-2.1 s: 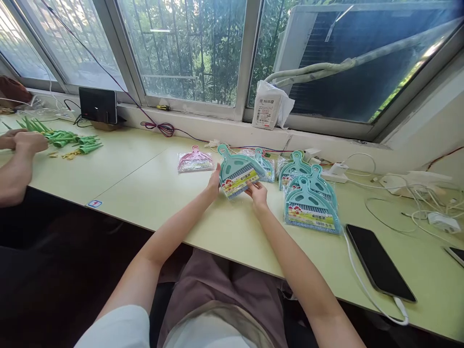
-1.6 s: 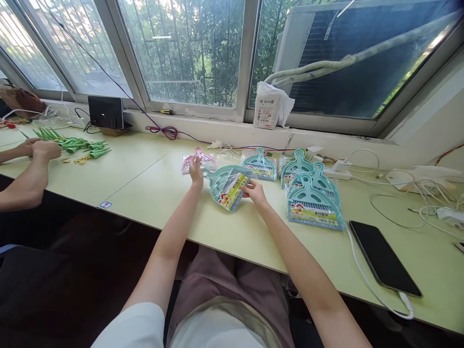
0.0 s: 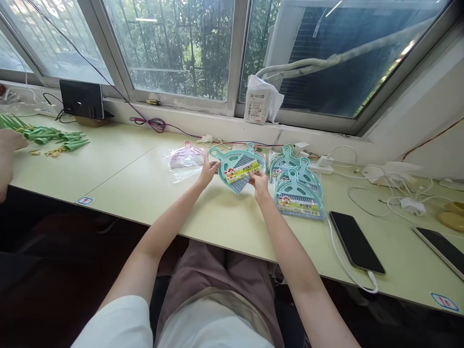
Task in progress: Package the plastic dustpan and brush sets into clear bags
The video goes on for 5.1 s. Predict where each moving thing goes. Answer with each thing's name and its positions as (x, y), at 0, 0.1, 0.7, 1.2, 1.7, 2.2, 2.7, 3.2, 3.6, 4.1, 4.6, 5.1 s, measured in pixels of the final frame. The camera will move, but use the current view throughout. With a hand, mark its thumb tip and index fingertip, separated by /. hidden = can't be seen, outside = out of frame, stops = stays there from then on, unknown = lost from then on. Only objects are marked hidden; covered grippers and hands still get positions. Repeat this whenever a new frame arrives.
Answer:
teal plastic dustpan: (236, 168) (233, 172) (225, 177) (225, 177) (232, 191) (236, 196) (236, 198) (238, 193) (239, 189) (236, 195) (228, 187) (221, 196)
teal hand brush: (235, 167) (232, 171) (225, 176) (225, 176) (230, 188) (231, 193) (232, 195) (232, 190) (233, 187) (232, 190) (250, 176) (254, 194)
colorful paper label card: (243, 171) (240, 174) (253, 187) (257, 179) (261, 186) stops
left hand: (221, 162)/(215, 152) (220, 164)/(214, 155) (216, 163)/(209, 156) (215, 165)/(207, 153) (217, 171)/(214, 166) (217, 177)/(219, 179) (219, 190)/(222, 184) (220, 183)/(225, 169) (231, 189)/(239, 168) (226, 189)/(237, 171) (217, 173)/(221, 167) (206, 178)/(214, 177)
right hand: (248, 171)/(249, 169) (247, 172)/(247, 171) (262, 180)/(259, 175) (246, 186)/(249, 175) (240, 179)/(233, 175) (230, 189)/(232, 185) (226, 192)/(227, 190) (229, 184)/(230, 183) (232, 180)/(231, 178) (230, 183)/(229, 182) (250, 169)/(252, 168) (249, 182)/(253, 182)

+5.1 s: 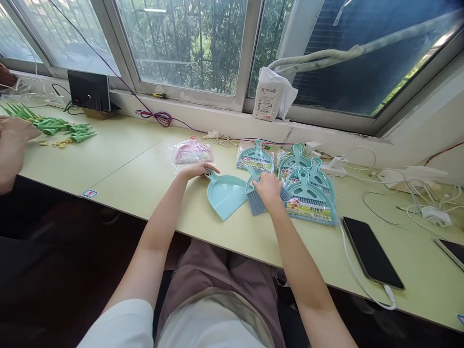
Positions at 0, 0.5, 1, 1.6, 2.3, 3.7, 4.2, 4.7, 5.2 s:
teal plastic dustpan: (225, 194) (210, 197) (215, 195) (215, 195) (216, 195) (235, 197) stops
teal hand brush: (261, 194) (251, 197) (253, 194) (253, 194) (254, 196) (233, 193) stops
left hand: (211, 175)/(219, 174) (209, 174)/(216, 176) (200, 153)/(208, 151) (177, 151)/(185, 148) (216, 165)/(219, 164) (213, 176)/(209, 179) (223, 176)/(225, 173) (221, 178)/(222, 180) (215, 178)/(213, 181)
right hand: (255, 181)/(260, 182) (248, 186)/(252, 187) (247, 173)/(246, 172) (273, 169)/(276, 162) (249, 186)/(252, 188) (232, 185)/(235, 185) (232, 187)/(233, 187) stops

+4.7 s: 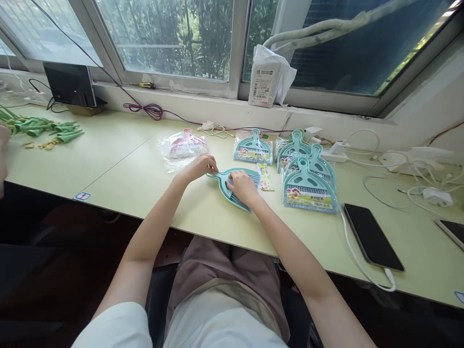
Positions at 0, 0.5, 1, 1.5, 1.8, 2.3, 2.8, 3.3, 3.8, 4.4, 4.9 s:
teal plastic dustpan: (239, 188) (236, 188) (237, 189) (237, 190) (237, 189) (237, 190) (240, 173) (227, 157) (215, 149) (221, 149) (224, 151)
teal hand brush: (236, 186) (234, 185) (234, 188) (233, 189) (233, 188) (233, 189) (241, 170) (227, 156) (213, 149) (220, 148) (222, 150)
colorful paper label card: (265, 177) (265, 177) (265, 177) (265, 177) (265, 177) (265, 177) (265, 177) (253, 174) (245, 172) (244, 187) (243, 172)
right hand: (229, 181)/(230, 179) (228, 182)/(230, 180) (228, 182)/(229, 180) (228, 182)/(228, 182) (228, 182)/(228, 182) (227, 183)/(228, 183) (244, 161)/(244, 162) (259, 161)/(253, 155) (243, 177)/(240, 172) (243, 190)/(243, 182) (240, 168)/(251, 151)

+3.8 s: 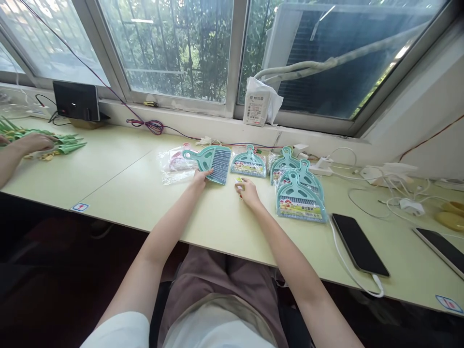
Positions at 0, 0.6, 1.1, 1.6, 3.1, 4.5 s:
teal plastic dustpan: (213, 162) (219, 163) (221, 164) (235, 170) (233, 171) (238, 171)
teal hand brush: (212, 162) (218, 162) (220, 163) (233, 168) (232, 169) (236, 170)
colorful paper label card: (241, 184) (240, 198) (239, 184) (245, 175) (243, 175) (247, 176)
left hand: (215, 170)/(209, 164) (218, 171)/(211, 162) (221, 172)/(214, 162) (234, 180)/(228, 169) (235, 178)/(231, 169) (238, 182)/(233, 170)
right hand: (240, 189)/(236, 184) (240, 202)/(239, 194) (237, 180)/(246, 165) (247, 175)/(244, 178) (243, 177)/(242, 177) (244, 174)/(245, 177)

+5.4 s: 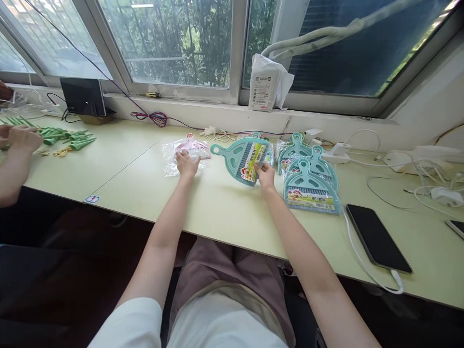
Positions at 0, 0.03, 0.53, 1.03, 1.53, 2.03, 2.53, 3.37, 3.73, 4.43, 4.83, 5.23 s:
teal plastic dustpan: (243, 159) (243, 160) (238, 164) (242, 164) (247, 161) (244, 161) (256, 155) (247, 157) (250, 155) (243, 155) (256, 148) (246, 150)
teal hand brush: (241, 159) (241, 159) (236, 164) (239, 164) (245, 160) (242, 160) (253, 154) (245, 156) (248, 154) (241, 154) (255, 146) (244, 148)
colorful paper label card: (253, 162) (253, 163) (247, 166) (249, 165) (254, 162) (251, 162) (261, 157) (254, 159) (257, 158) (249, 158) (265, 153) (254, 157)
clear plastic bag: (181, 158) (181, 158) (181, 155) (186, 157) (199, 145) (200, 151) (205, 148) (214, 142) (218, 142) (223, 140) (226, 126) (230, 126)
left hand: (198, 156)/(189, 153) (199, 158)/(189, 154) (196, 164)/(196, 162) (199, 164)/(205, 164) (205, 157)/(211, 157) (222, 169)/(216, 161) (221, 167)/(214, 152) (213, 161)/(219, 149) (217, 161)/(225, 149) (224, 156)/(231, 145) (225, 156)/(229, 148) (230, 162)/(231, 157)
right hand: (254, 162)/(254, 164) (253, 162)/(253, 164) (248, 166)/(249, 166) (251, 165)/(252, 166) (257, 163)/(256, 164) (254, 162)/(254, 165) (264, 158)/(264, 163) (257, 160)/(257, 165) (258, 159)/(260, 166) (251, 159)/(252, 163) (265, 156)/(264, 160) (256, 157)/(255, 160)

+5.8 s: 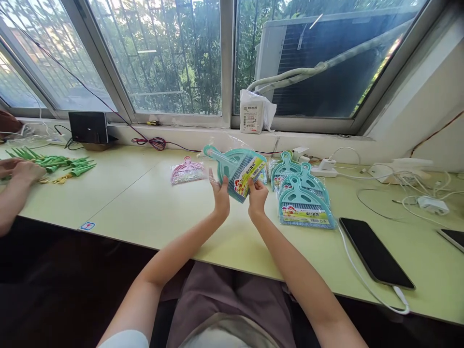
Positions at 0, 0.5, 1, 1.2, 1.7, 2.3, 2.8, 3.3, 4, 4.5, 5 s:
teal plastic dustpan: (239, 171) (243, 171) (243, 170) (241, 169) (246, 173) (244, 172) (248, 178) (251, 182) (249, 183) (249, 182) (258, 191)
teal hand brush: (238, 169) (242, 169) (241, 168) (239, 167) (244, 171) (242, 170) (246, 176) (249, 180) (248, 182) (247, 181) (256, 191)
colorful paper label card: (248, 176) (253, 176) (250, 177) (248, 178) (252, 181) (249, 179) (249, 185) (250, 188) (244, 189) (244, 189) hidden
clear plastic bag: (228, 157) (232, 153) (235, 155) (237, 155) (241, 160) (242, 162) (247, 172) (249, 174) (249, 175) (248, 176) (261, 182)
left hand: (226, 174)/(210, 165) (226, 175)/(224, 170) (241, 183)/(231, 180) (238, 183)/(230, 180) (242, 186)/(233, 182) (242, 186)/(238, 180) (246, 192)/(246, 188) (247, 194)/(247, 191) (245, 197)/(249, 196) (245, 200)/(250, 197) (247, 200)/(253, 207)
right hand: (249, 177)/(248, 181) (254, 178)/(251, 182) (250, 180)/(250, 181) (254, 178)/(257, 175) (259, 172)/(269, 169) (254, 174)/(254, 173) (270, 166)/(262, 157) (265, 167)/(259, 161) (268, 171)/(263, 171) (251, 167)/(257, 165) (277, 201)/(273, 207)

